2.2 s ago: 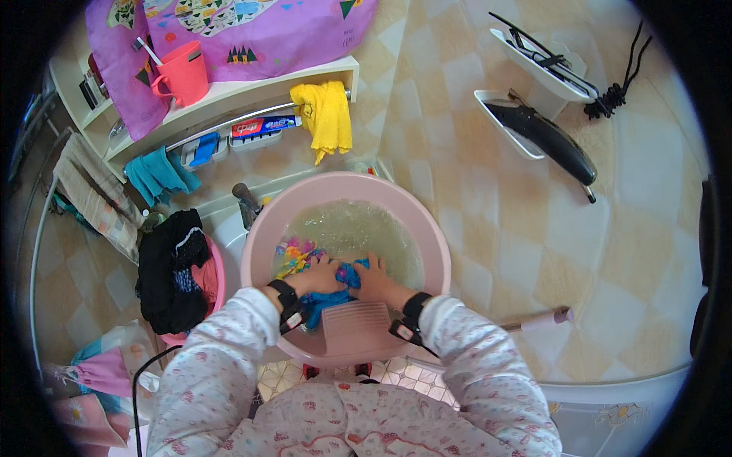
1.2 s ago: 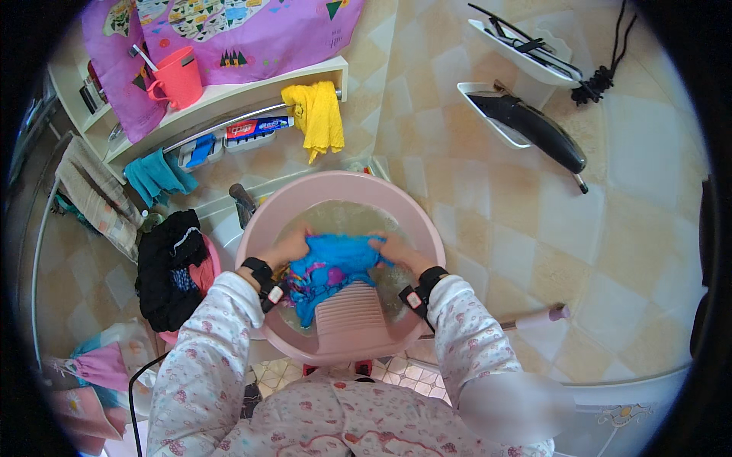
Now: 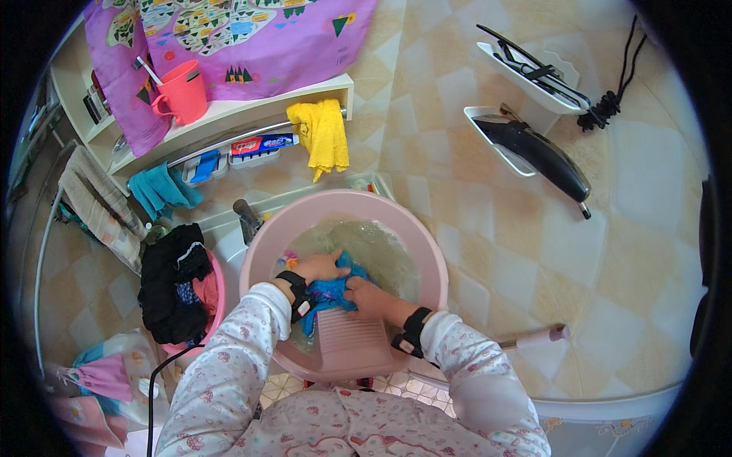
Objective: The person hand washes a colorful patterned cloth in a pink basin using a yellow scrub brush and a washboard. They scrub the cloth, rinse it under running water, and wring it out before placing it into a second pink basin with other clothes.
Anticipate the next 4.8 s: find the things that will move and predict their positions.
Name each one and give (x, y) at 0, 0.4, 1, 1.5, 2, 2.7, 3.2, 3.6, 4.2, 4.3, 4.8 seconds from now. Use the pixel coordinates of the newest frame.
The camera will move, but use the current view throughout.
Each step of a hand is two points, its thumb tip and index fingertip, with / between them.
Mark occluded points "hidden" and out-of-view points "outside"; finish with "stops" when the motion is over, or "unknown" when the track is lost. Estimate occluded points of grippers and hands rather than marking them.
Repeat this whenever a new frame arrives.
colorful blue floral cloth: (328, 291) (315, 283) (310, 284) (314, 287) (321, 286) (318, 290) (312, 281) (313, 287) (314, 290) (313, 289) (304, 281)
left hand: (345, 274)/(339, 252) (334, 306)/(346, 294) (339, 323)/(344, 309) (336, 323)/(343, 309) (341, 298)/(334, 277) (339, 308)/(339, 281) (334, 288)/(338, 270) (329, 324)/(338, 304) (342, 329)/(338, 304) (336, 332)/(340, 308) (334, 306)/(339, 290)
right hand: (352, 316)/(350, 301) (353, 308)/(352, 287) (354, 329)/(349, 306) (354, 329)/(351, 293) (351, 306)/(356, 276) (349, 312)/(349, 286) (358, 290)/(351, 271) (353, 328)/(348, 307) (345, 338)/(344, 309) (344, 334)/(343, 309) (347, 308)/(343, 294)

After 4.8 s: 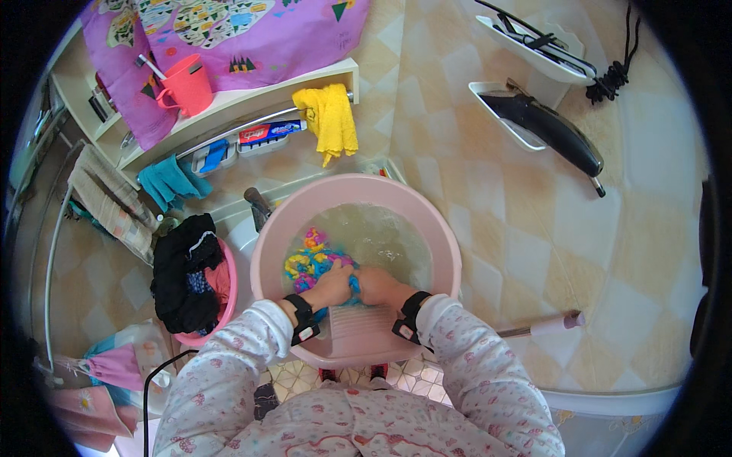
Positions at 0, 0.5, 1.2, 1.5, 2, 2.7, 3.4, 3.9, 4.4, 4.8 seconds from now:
colorful blue floral cloth: (316, 267) (328, 284) (350, 275) (344, 273) (364, 272) (361, 278) (367, 272) (364, 282) (368, 281) (379, 291)
left hand: (347, 292)/(352, 276) (361, 324)/(367, 297) (321, 271)/(315, 262) (325, 247)/(318, 255) (362, 287)/(359, 272) (348, 300)/(338, 281) (352, 306)/(360, 290) (351, 300)/(351, 275) (345, 288)/(343, 260) (354, 310)/(358, 294)
right hand: (360, 294)/(355, 280) (374, 329)/(362, 288) (407, 276)/(392, 256) (352, 289)/(351, 262) (376, 309)/(368, 285) (382, 308)/(364, 284) (374, 312)/(359, 281) (370, 311)/(362, 277) (363, 288)/(363, 262) (374, 324)/(365, 294)

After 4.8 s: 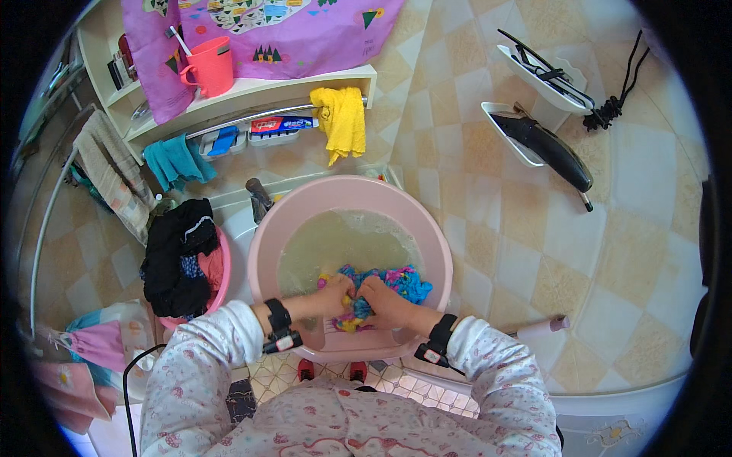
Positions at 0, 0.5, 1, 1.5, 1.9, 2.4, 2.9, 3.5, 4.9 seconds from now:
colorful blue floral cloth: (372, 290) (359, 291) (369, 288) (384, 292) (373, 284) (378, 284) (384, 281) (381, 282) (382, 275)
left hand: (345, 308)/(350, 292) (344, 288)/(346, 268) (344, 294)/(347, 267) (346, 311)/(354, 291) (349, 285)/(348, 258) (347, 286)/(351, 269) (348, 300)/(349, 289) (345, 316)/(353, 293) (347, 304)/(351, 274)
right hand: (364, 322)/(358, 292) (357, 298)/(353, 266) (361, 296)/(358, 263) (374, 313)/(363, 280) (362, 293)/(362, 259) (362, 289)/(361, 265) (364, 311)/(355, 280) (371, 316)/(360, 286) (358, 305)/(356, 270)

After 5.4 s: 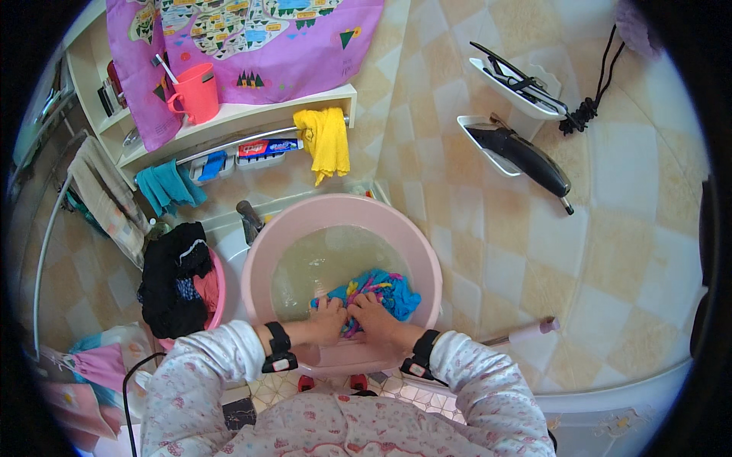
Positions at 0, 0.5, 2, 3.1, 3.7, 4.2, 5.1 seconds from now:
colorful blue floral cloth: (375, 296) (378, 292) (376, 287) (355, 290) (346, 271) (374, 269) (334, 258)
left hand: (337, 330)/(341, 313) (340, 318)/(343, 291) (343, 301)/(345, 293) (339, 269)/(342, 265) (304, 268)/(304, 256) (314, 275)/(309, 242) (284, 237)/(292, 218)
right hand: (356, 338)/(349, 307) (353, 330)/(347, 288) (342, 310)/(348, 293) (367, 267)/(369, 241) (393, 242)/(399, 229) (413, 217)/(422, 186) (387, 247)/(389, 240)

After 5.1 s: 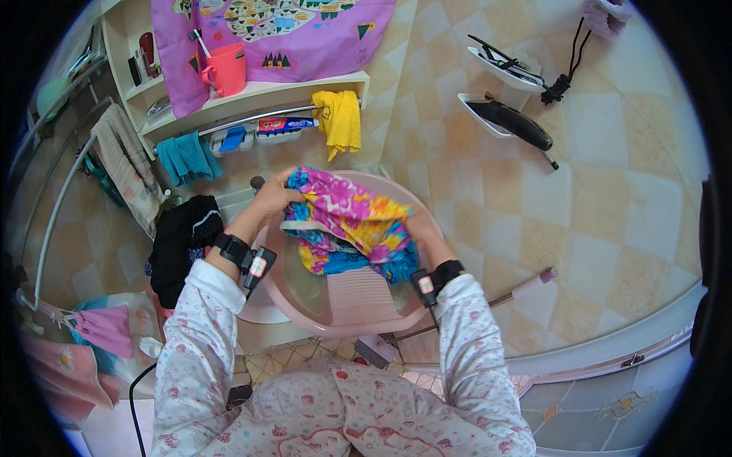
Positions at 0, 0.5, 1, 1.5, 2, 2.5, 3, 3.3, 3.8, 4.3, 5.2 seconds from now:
colorful blue floral cloth: (347, 223) (351, 244) (348, 259) (338, 254) (346, 257) (344, 257) (347, 261) (347, 261) (342, 263) (337, 257) (334, 256)
left hand: (303, 199)/(311, 182) (303, 237)/(304, 219) (342, 300)/(347, 276) (321, 250)/(312, 238) (345, 287)/(350, 261) (344, 264)/(345, 254) (336, 262)/(340, 243) (343, 277)/(358, 264) (340, 295)/(347, 258) (354, 280)/(356, 264) (350, 270)/(348, 254)
right hand: (395, 216)/(396, 211) (391, 245)/(390, 231) (380, 274)/(370, 243) (357, 241)/(368, 230) (358, 295)/(354, 276) (356, 269)/(354, 250) (357, 262)/(366, 238) (370, 247)/(382, 253) (361, 296)/(361, 270) (357, 285)/(356, 265) (353, 269)/(362, 246)

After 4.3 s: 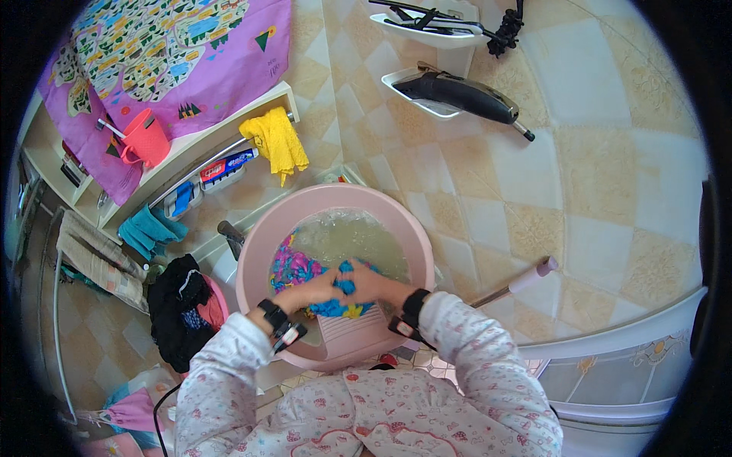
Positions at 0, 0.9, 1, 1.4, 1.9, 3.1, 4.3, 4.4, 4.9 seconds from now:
colorful blue floral cloth: (320, 281) (318, 279) (323, 282) (315, 286) (310, 277) (303, 278) stops
left hand: (343, 301)/(342, 282) (339, 289)/(333, 272) (335, 287)/(333, 269) (340, 307)/(336, 289) (336, 284)/(336, 269) (351, 309)/(349, 290) (347, 314)/(344, 294) (347, 295)/(341, 278) (344, 313)/(344, 295)
right hand: (348, 304)/(343, 282) (341, 287)/(345, 261) (351, 272)/(364, 256) (349, 289)/(348, 275) (343, 294)/(351, 273) (353, 303)/(342, 277) (349, 315)/(347, 290) (344, 302)/(344, 277) (347, 315)/(344, 290)

